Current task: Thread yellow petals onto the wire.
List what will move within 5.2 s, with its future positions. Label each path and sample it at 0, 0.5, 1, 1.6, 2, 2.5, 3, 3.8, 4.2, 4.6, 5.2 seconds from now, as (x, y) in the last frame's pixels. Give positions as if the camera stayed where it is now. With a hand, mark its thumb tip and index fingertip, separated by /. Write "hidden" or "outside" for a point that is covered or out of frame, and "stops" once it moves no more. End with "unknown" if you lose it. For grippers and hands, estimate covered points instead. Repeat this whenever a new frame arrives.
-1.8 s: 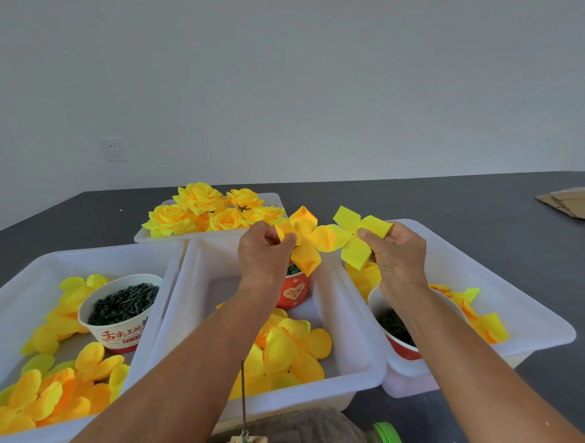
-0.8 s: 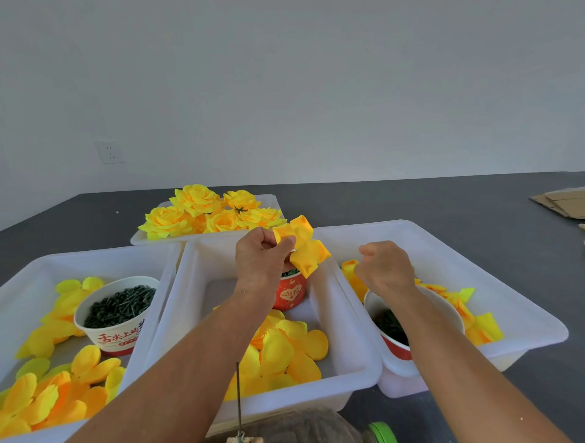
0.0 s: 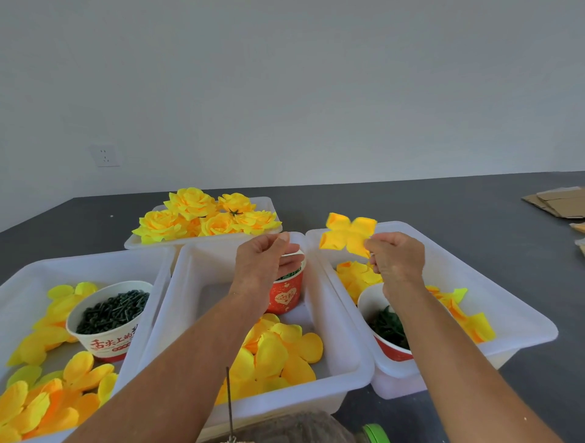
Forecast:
small dark green plastic tube: hidden hidden hidden hidden hidden hidden (179, 250) (251, 323) (226, 367) (219, 366) (218, 369)
left hand: (286, 233)/(292, 238) (284, 233)/(293, 239) (244, 216)/(256, 223) (110, 311)/(112, 300) (111, 312)/(110, 302) (96, 299)/(104, 292) (177, 257)/(174, 254) (221, 363)/(218, 350) (242, 391)/(239, 404) (238, 390)/(235, 408) (236, 388)/(236, 411)
right hand: (364, 243)/(367, 239) (391, 254)/(390, 253) (299, 232)/(295, 236) (222, 307)/(217, 315) (222, 313)/(219, 319) (225, 310)/(223, 315) (199, 256)/(197, 259) (259, 317)/(247, 320) (240, 366)/(229, 354) (228, 374)/(216, 358) (216, 374)/(213, 370)

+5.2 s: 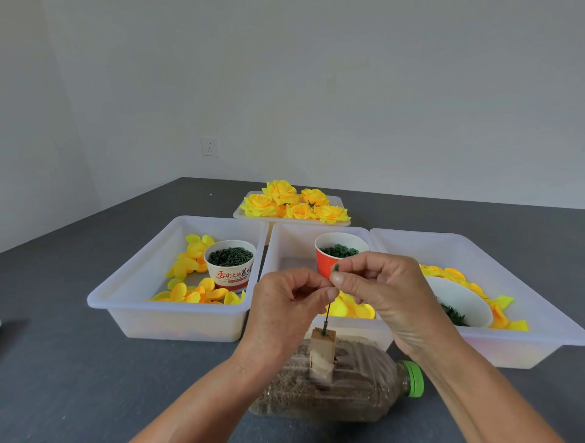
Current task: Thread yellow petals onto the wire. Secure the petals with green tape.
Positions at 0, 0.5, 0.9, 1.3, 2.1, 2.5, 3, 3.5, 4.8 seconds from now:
small dark green plastic tube: (335, 270) (328, 310) (326, 323) (327, 320) (327, 315) stops
yellow cupped round-petal layer: hidden hidden hidden hidden hidden (235, 258) (305, 218) (352, 224) (354, 249)
left hand: (337, 290)/(340, 295) (327, 310)/(330, 304) (330, 311)/(333, 309) (330, 308)/(334, 312) (227, 294)/(229, 291) (224, 252)/(231, 246) (292, 207)/(301, 198) (334, 213)/(341, 207) (334, 239)/(337, 235)
right hand: (329, 278)/(331, 272) (323, 308)/(327, 304) (321, 320)/(318, 311) (319, 321)/(317, 309) (321, 323)/(322, 316) (319, 323)/(322, 317) (366, 234)/(363, 227) (364, 233)/(358, 216) (380, 254)/(367, 248)

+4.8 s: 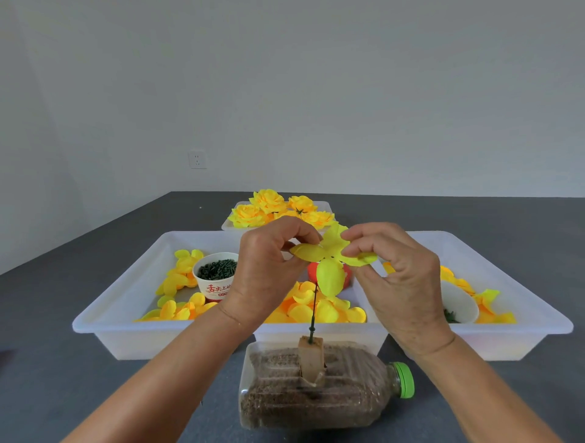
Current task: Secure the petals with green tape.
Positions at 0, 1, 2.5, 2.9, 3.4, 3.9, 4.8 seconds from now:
yellow cupped round-petal layer: (333, 256) (316, 282) (313, 283) (311, 300) (311, 328) (312, 329) (311, 338)
left hand: (313, 247)/(316, 243) (308, 287)/(316, 273) (317, 298)/(319, 301) (294, 299)/(302, 278) (293, 313)/(302, 313) (300, 316)/(304, 310) (302, 316)/(303, 329)
right hand: (358, 259)/(345, 254) (315, 287)/(311, 279) (315, 288)/(306, 285) (321, 303)/(311, 281) (330, 321)/(323, 322) (320, 323)/(319, 313) (327, 320)/(321, 326)

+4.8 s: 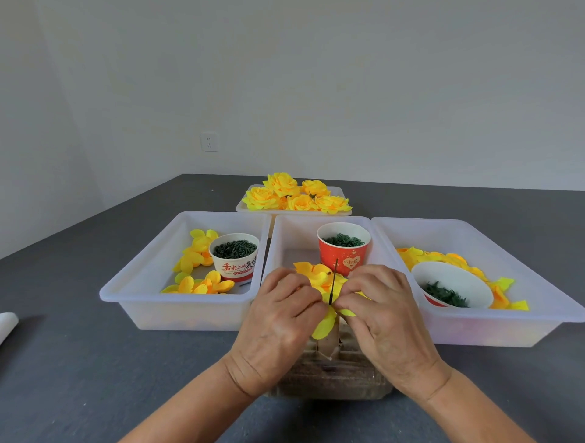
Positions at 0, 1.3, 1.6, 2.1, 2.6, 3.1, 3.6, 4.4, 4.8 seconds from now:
small green plastic ring spacer: hidden hidden hidden hidden hidden hidden hidden (347, 250) (334, 263)
left hand: (323, 291)/(322, 305) (314, 256)/(327, 256) (307, 253)/(321, 252) (307, 255)/(319, 252) (307, 254)/(318, 251) (307, 254)/(317, 251) (307, 254)/(317, 251) (349, 288)/(344, 286) (342, 283)/(341, 289)
right hand: (347, 296)/(339, 303) (352, 231)/(347, 227) (346, 240)/(344, 236) (340, 241)/(342, 237) (344, 237)/(339, 232) (343, 238)/(343, 231) (342, 231)/(345, 225) (354, 261)/(348, 245) (330, 275)/(335, 257)

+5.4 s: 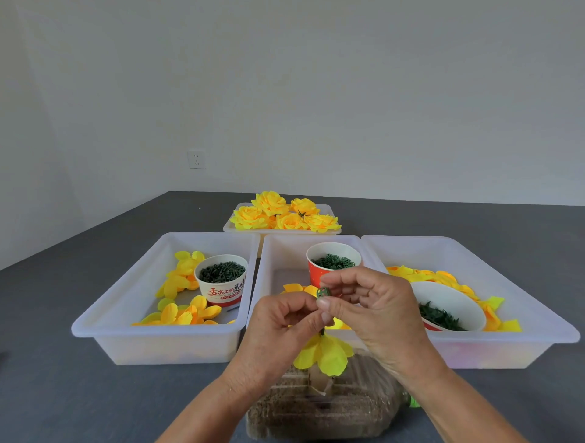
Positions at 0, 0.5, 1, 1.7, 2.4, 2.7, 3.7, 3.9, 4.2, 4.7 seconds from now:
small green plastic ring spacer: (323, 292) (328, 295) (327, 301) (322, 325) (324, 329) (324, 329) (322, 339) stops
left hand: (336, 312)/(336, 318) (335, 314)/(338, 319) (336, 318)/(336, 317) (312, 321)/(321, 316) (323, 330)/(325, 327) (317, 324)/(324, 323) (312, 326)/(320, 326) (298, 339)/(313, 323) (322, 392)/(318, 340) (317, 367)/(309, 382)
right hand: (315, 303)/(319, 281) (318, 303)/(321, 271) (315, 309)/(317, 284) (313, 338)/(318, 324) (321, 332)/(325, 329) (325, 325)/(324, 326) (329, 321)/(324, 327) (338, 341)/(330, 331) (350, 370)/(340, 358) (350, 361)/(343, 360)

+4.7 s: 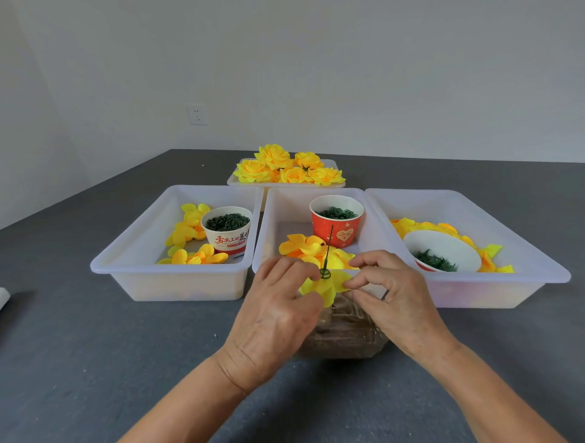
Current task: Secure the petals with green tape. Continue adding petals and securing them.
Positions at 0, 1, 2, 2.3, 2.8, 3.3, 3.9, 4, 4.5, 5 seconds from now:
yellow rounded four-petal piece: hidden hidden hidden hidden (311, 245) (321, 242) (311, 223) (312, 225) (312, 226) (319, 215)
left hand: (318, 295)/(310, 308) (317, 270)/(322, 268) (300, 232)/(304, 234) (297, 231)/(301, 233) (291, 225)/(298, 227) (286, 221)/(293, 224) (297, 224)/(299, 226) (299, 225)/(299, 229) (298, 222)/(297, 230) (304, 217)/(304, 214)
right hand: (348, 295)/(342, 292) (315, 274)/(320, 274) (318, 253)/(316, 236) (314, 249)/(310, 243) (312, 250)/(312, 240) (320, 230)/(322, 225) (315, 215)/(317, 210) (312, 219)/(313, 212) (317, 219)/(327, 225) (328, 217)/(332, 213)

